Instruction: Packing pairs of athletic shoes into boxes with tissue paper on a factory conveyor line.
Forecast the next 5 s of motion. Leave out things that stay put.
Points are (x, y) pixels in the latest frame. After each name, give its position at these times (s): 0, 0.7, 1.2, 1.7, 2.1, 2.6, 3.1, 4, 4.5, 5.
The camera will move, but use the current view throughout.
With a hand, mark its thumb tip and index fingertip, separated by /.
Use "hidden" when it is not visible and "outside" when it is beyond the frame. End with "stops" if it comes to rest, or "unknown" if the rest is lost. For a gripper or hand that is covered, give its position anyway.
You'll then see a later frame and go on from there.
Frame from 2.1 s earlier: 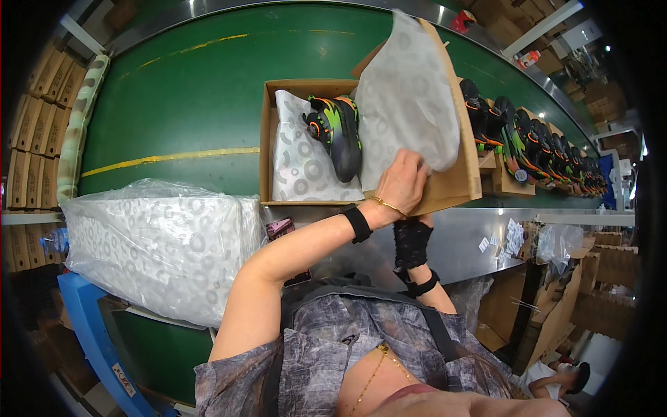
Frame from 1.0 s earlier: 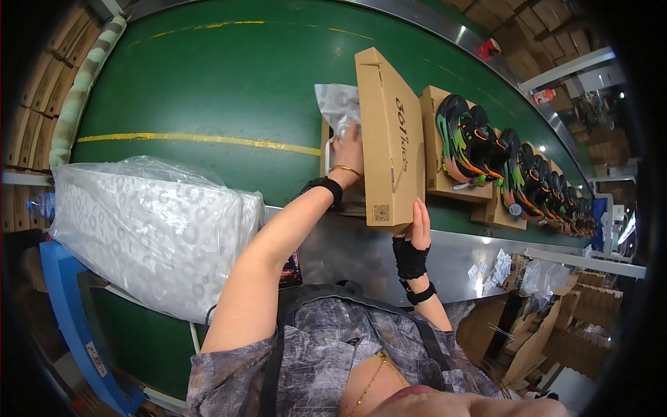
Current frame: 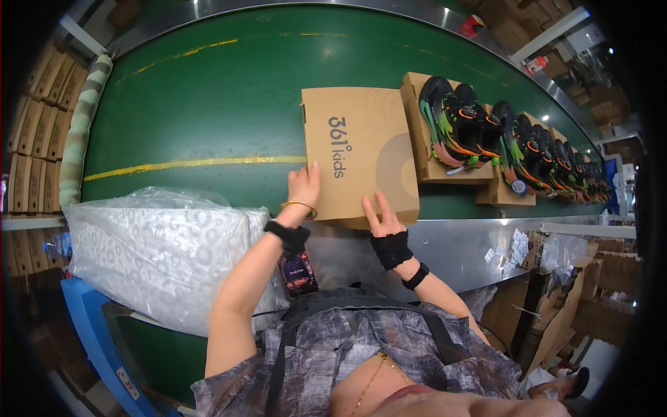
brown cardboard shoe box: (357, 156) (296, 159) (166, 369) outside outside hidden hidden hidden hidden hidden
brown cardboard shoe box: (440, 138) (440, 138) (440, 138) (440, 138) (441, 139) (421, 151) (424, 159) (409, 152) (400, 147) (375, 176)
black and green athletic shoe: (443, 123) (443, 123) (427, 111) (395, 269) (406, 275) stops
black and green athletic shoe: (474, 125) (474, 125) (457, 112) (391, 222) (396, 233) stops
small white desiccant packet: hidden hidden hidden hidden hidden hidden (406, 179) (341, 187) (341, 187) hidden
white patterned tissue sheet: hidden hidden hidden hidden hidden hidden hidden (179, 267) (183, 275) (320, 211)
left hand: (313, 159)/(315, 173) (178, 186)/(202, 171) (153, 378)/(163, 353) (311, 288)/(301, 276) (393, 265)/(378, 253) (406, 226)/(393, 200) (206, 260)/(202, 257) (227, 266)/(218, 267) (172, 289)/(171, 293) (361, 207)/(355, 201)
right hand: (383, 220)/(369, 200) (439, 170)/(449, 163) (444, 127)/(448, 121) (433, 257)/(438, 249) (427, 176)/(423, 153) (499, 185)/(501, 175) (417, 186)/(425, 156) (390, 219)/(381, 192) (386, 219)/(374, 194) (401, 263)/(389, 203)

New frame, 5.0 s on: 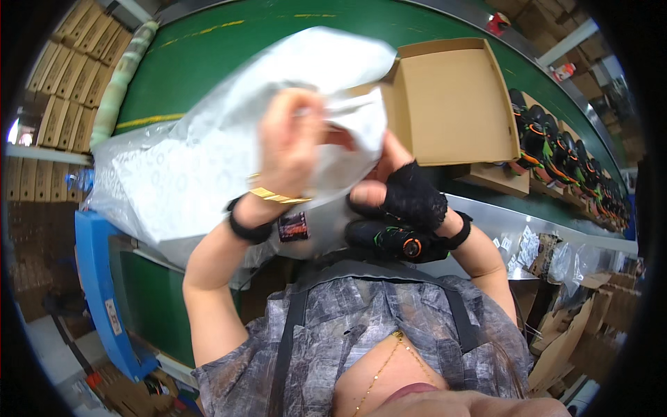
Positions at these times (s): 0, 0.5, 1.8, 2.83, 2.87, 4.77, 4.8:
brown cardboard shoe box: (427, 104) (427, 104) (427, 104) (427, 104) (427, 104) (361, 115) (361, 117)
black and green athletic shoe: (394, 242) (394, 242) (357, 109) hidden hidden hidden hidden
white patterned tissue sheet: (281, 115) (416, 100) (393, 85) (368, 87) (368, 87) hidden hidden
left hand: (315, 112)/(315, 111) (341, 119)/(324, 90) (271, 112)/(266, 101) (342, 209)/(348, 161) (336, 217)/(343, 163) (267, 133)/(282, 136) (270, 130)/(284, 135)
right hand: (364, 188)/(361, 132) (559, 140)/(576, 154) (367, 115)/(367, 126) (379, 212)/(392, 167) (371, 209)/(376, 160) (392, 166)/(389, 143) (390, 168)/(384, 146)

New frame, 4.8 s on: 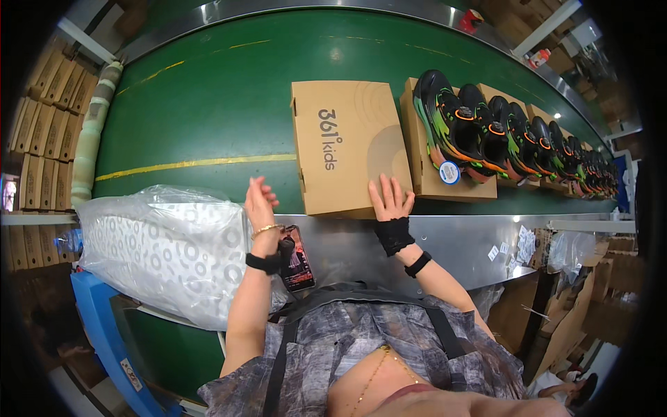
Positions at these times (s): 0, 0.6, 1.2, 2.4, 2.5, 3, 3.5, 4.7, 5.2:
brown cardboard shoe box: (349, 148) (346, 142) (113, 312) hidden hidden hidden hidden hidden hidden
brown cardboard shoe box: (445, 152) (445, 152) (445, 152) (443, 148) (439, 152) (430, 167) stops
black and green athletic shoe: (444, 122) (444, 122) (437, 114) (391, 268) stops
black and green athletic shoe: (483, 128) (483, 128) (482, 124) (413, 235) stops
white patterned tissue sheet: hidden hidden hidden hidden hidden hidden (182, 259) (266, 261) (413, 109)
left hand: (259, 179)/(273, 180) (280, 157)/(297, 158) (140, 358)/(147, 330) (404, 218)/(382, 194) (408, 212)/(389, 183) (338, 223)/(327, 207) (214, 257)/(198, 255) (264, 148)/(268, 134) (346, 151)/(328, 123)
right hand: (386, 199)/(379, 178) (372, 190)/(358, 170) (445, 153)/(452, 139) (428, 188)/(436, 159) (441, 188)/(459, 159) (497, 214)/(495, 210) (492, 238)/(493, 237) (365, 206)/(361, 146) (552, 134)/(560, 138)

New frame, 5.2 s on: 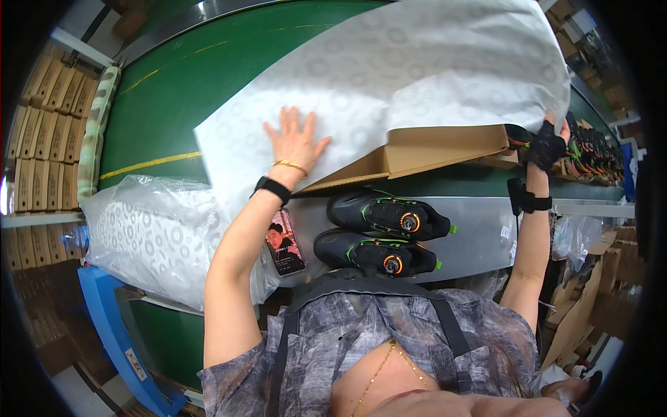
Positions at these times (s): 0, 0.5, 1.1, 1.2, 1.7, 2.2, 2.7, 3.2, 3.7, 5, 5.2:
brown cardboard shoe box: (396, 151) (396, 151) (396, 151) (396, 151) (396, 151) (396, 151) (396, 151) (396, 151) (396, 151) (302, 126) (184, 188)
black and green athletic shoe: (375, 254) (375, 254) (362, 248) (328, 226) (333, 127) (304, 173) hidden hidden hidden hidden hidden
black and green athletic shoe: (390, 215) (390, 215) (390, 215) (390, 215) (390, 215) (390, 215) (384, 214) (355, 183) (301, 111) hidden hidden
white patterned tissue sheet: (386, 89) (397, 81) (382, 125) (365, 125) (329, 108) (324, 88) (327, 102) (327, 102) (327, 102) hidden hidden
left hand: (327, 137)/(308, 111) (267, 125)/(275, 133) (263, 149)/(265, 146) (251, 152)/(253, 149) (209, 169)/(210, 161) (295, 137)/(289, 125) (327, 187)/(319, 153) (320, 239)/(305, 188) (313, 116)/(327, 138) (220, 166)/(240, 160) (148, 262)/(155, 240)
right hand: (547, 109)/(557, 115) (550, 124)/(572, 133) (391, 274)/(399, 267) (372, 259)/(386, 256) (353, 143)/(346, 150) (295, 161)/(297, 147) (400, 229)/(418, 191) (337, 188)/(316, 153) (358, 207)/(358, 182) (402, 157)/(393, 136) (461, 119)/(474, 96)

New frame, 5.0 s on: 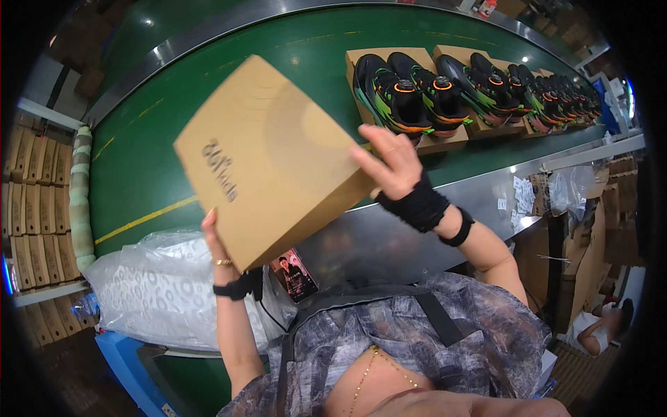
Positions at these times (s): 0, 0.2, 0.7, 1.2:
brown cardboard shoe box: (273, 162) (178, 242) (209, 399) (217, 410)
pair of black and green athletic shoes: (412, 96) (412, 96) (401, 104) (418, 244)
left hand: (207, 214)/(224, 203) (162, 319)/(162, 297) (208, 402)/(215, 377) (264, 294)/(272, 283)
right hand: (376, 164)/(362, 147) (425, 111)/(432, 85) (416, 104)/(411, 79) (435, 237)/(418, 231)

